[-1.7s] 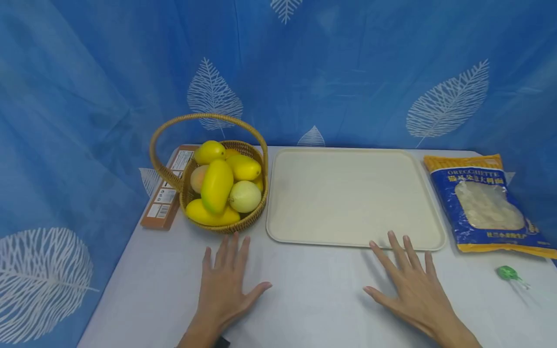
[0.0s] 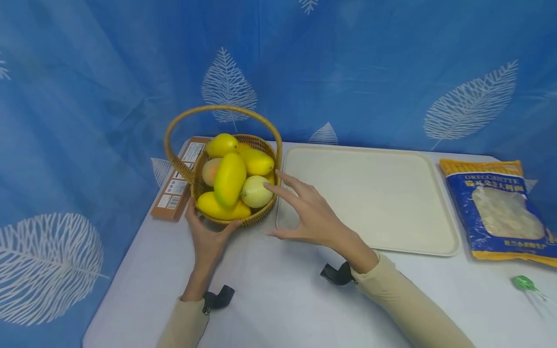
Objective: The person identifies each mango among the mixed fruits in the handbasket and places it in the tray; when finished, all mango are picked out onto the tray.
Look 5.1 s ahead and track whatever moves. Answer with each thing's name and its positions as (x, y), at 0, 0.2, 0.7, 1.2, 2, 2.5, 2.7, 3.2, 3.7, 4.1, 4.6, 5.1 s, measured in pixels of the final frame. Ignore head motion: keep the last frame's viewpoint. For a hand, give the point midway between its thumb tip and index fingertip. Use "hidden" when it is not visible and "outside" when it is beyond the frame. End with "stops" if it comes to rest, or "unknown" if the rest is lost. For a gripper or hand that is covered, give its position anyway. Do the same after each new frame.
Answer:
yellow mango: (230, 179) (230, 179) (230, 179) (229, 178) (230, 176) (273, 163) (297, 156) (309, 159) (308, 168) (304, 164) stops
right hand: (268, 210) (248, 199) (226, 185) (222, 186) (227, 184) (271, 174) (295, 164) (309, 163) (308, 171) (305, 170) (303, 169) (282, 171)

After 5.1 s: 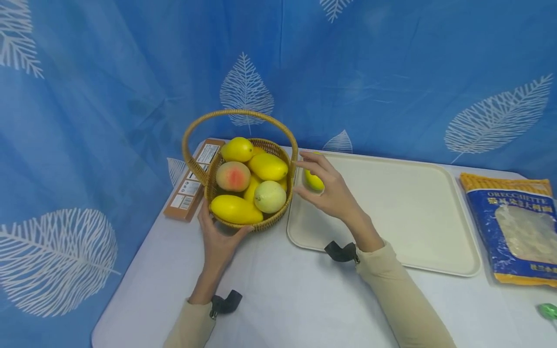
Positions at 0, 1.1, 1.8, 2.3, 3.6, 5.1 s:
yellow mango: (268, 166) (267, 167) (277, 178) (282, 175) (318, 160) (344, 172)
right hand: (297, 177) (266, 178) (284, 191) (283, 187) (316, 171) (341, 173)

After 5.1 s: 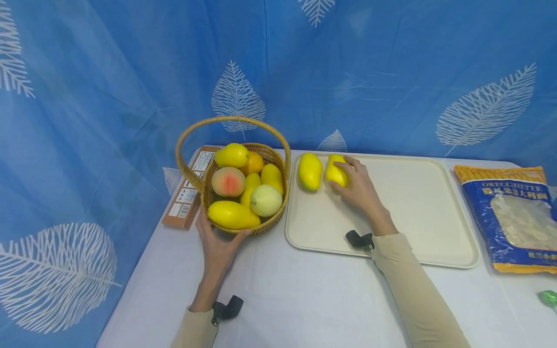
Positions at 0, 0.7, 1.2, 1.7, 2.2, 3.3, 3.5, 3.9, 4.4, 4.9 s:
yellow mango: (233, 215) (233, 215) (233, 215) (233, 215) (231, 213) (230, 202) (233, 199) (253, 186) (293, 166) (358, 155)
right hand: (335, 173) (330, 164) (292, 182) (231, 215) (223, 225) (226, 210) (231, 208) (254, 192) (296, 174) (362, 158)

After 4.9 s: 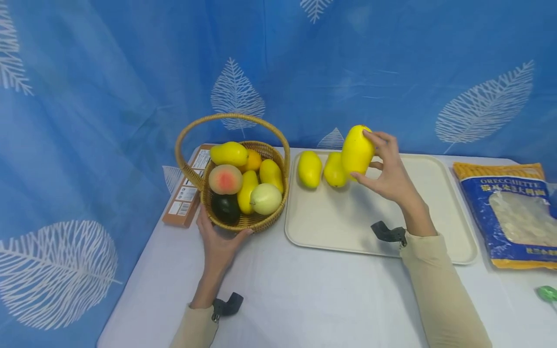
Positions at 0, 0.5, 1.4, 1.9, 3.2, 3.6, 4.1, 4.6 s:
yellow mango: (358, 152) (368, 164) (366, 167) (367, 167) (370, 171) stops
right hand: (362, 156) (371, 162) (369, 163) (369, 164) (291, 181) (259, 177) (239, 167) (230, 162)

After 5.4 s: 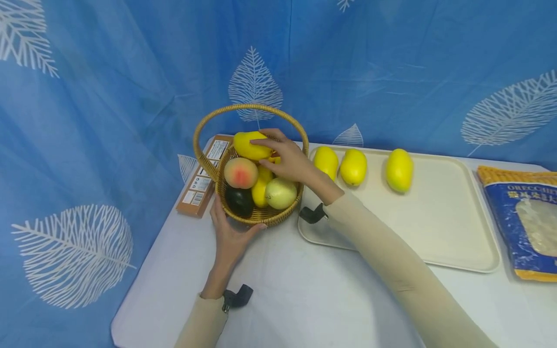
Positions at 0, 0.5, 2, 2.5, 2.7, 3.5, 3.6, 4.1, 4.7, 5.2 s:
yellow mango: (253, 145) (260, 167) (273, 172) (307, 167) (320, 176) (331, 204) (331, 204) (327, 207) stops
right hand: (256, 152) (268, 175) (272, 183) (306, 183) (317, 190) (327, 211) (326, 212) (324, 216) (327, 216) (317, 211)

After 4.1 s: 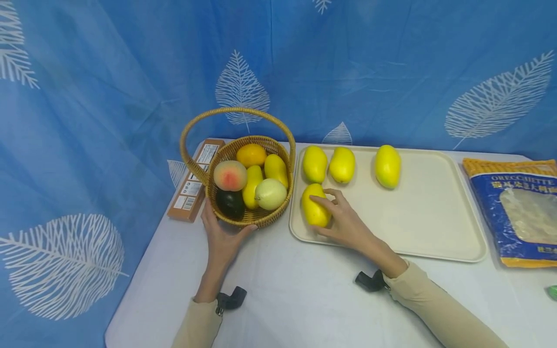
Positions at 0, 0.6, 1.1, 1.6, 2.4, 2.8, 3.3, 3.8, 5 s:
right hand: (314, 214) (316, 214) (305, 209) (266, 223) (254, 190) (248, 176) (245, 169) (244, 173) (249, 172)

